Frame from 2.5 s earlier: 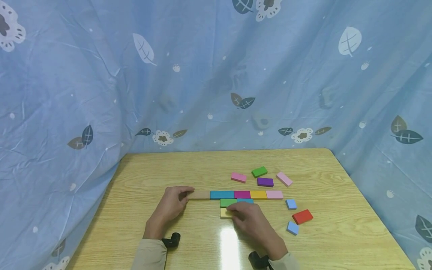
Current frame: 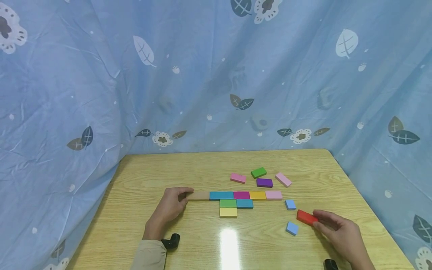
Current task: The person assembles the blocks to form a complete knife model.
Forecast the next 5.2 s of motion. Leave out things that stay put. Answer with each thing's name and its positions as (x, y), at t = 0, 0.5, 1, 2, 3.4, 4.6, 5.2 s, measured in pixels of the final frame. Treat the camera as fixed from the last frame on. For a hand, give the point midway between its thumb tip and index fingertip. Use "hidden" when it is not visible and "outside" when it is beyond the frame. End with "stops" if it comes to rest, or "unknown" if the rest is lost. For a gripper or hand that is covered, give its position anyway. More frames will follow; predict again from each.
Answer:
red rectangular block: (307, 218) (274, 211) (249, 215) (246, 213) stops
pale pink rectangular block: (283, 179) (283, 179) (283, 179) (283, 179) (283, 179) (285, 181) (291, 192)
right hand: (314, 219) (281, 211) (256, 216) (247, 215) (293, 179) (292, 181) (299, 192)

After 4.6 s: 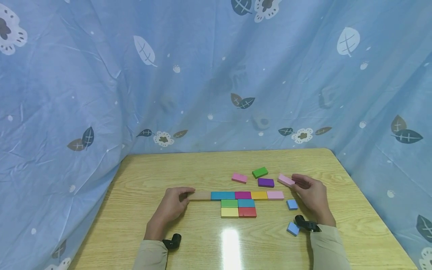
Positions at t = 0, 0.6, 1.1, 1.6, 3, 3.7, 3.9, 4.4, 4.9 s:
pale pink rectangular block: (286, 181) (292, 191) (277, 200) (246, 218) (229, 224) stops
right hand: (294, 181) (301, 192) (285, 201) (253, 217) (229, 228) (230, 225) (230, 225) (234, 220) (265, 185)

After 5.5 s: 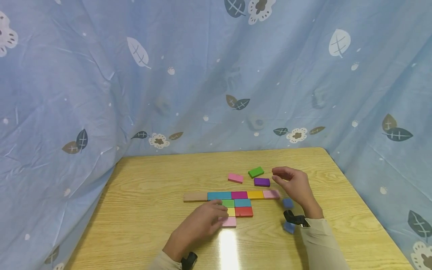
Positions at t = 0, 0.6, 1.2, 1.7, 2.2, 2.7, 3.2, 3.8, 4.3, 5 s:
purple rectangular block: (262, 182) (262, 182) (262, 182) (262, 182) (272, 185) (280, 200) (269, 209) (254, 217) (247, 221) (245, 221)
right hand: (274, 175) (272, 176) (267, 180) (268, 181) (279, 185) (287, 201) (276, 209) (260, 218) (253, 221) (250, 223)

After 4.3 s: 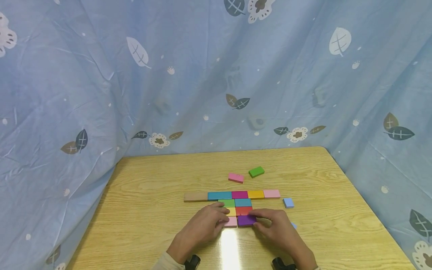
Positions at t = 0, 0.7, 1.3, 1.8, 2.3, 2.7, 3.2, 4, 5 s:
left hand: (229, 223) (229, 224) (229, 224) (237, 221) (248, 223) stops
right hand: (253, 221) (250, 223) (250, 222) (263, 206) (276, 188) (275, 178) (271, 165) (261, 168) (263, 173)

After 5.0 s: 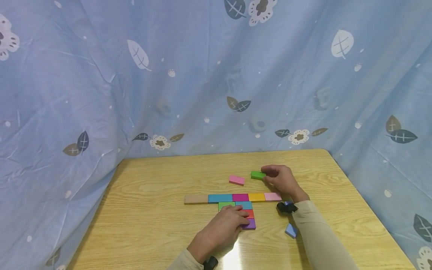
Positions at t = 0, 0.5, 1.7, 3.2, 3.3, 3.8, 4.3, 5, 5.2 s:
green rectangular block: (259, 175) (277, 182) (265, 205) (261, 205) stops
right hand: (264, 175) (283, 183) (270, 204) (266, 205) (266, 205) (266, 199) (256, 173) (243, 177) (242, 179)

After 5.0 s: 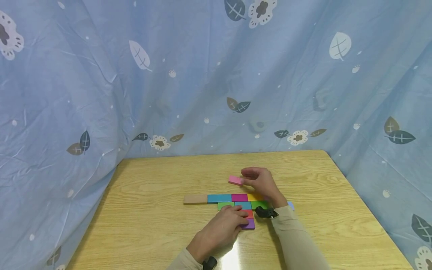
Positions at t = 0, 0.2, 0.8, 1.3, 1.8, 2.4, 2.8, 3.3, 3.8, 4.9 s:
bright pink rectangular block: (236, 181) (236, 181) (238, 181) (263, 186) (289, 203) (269, 210) (263, 213) stops
right hand: (243, 177) (242, 179) (243, 180) (270, 187) (296, 203) (275, 211) (269, 213) (267, 214) (262, 213) (276, 202)

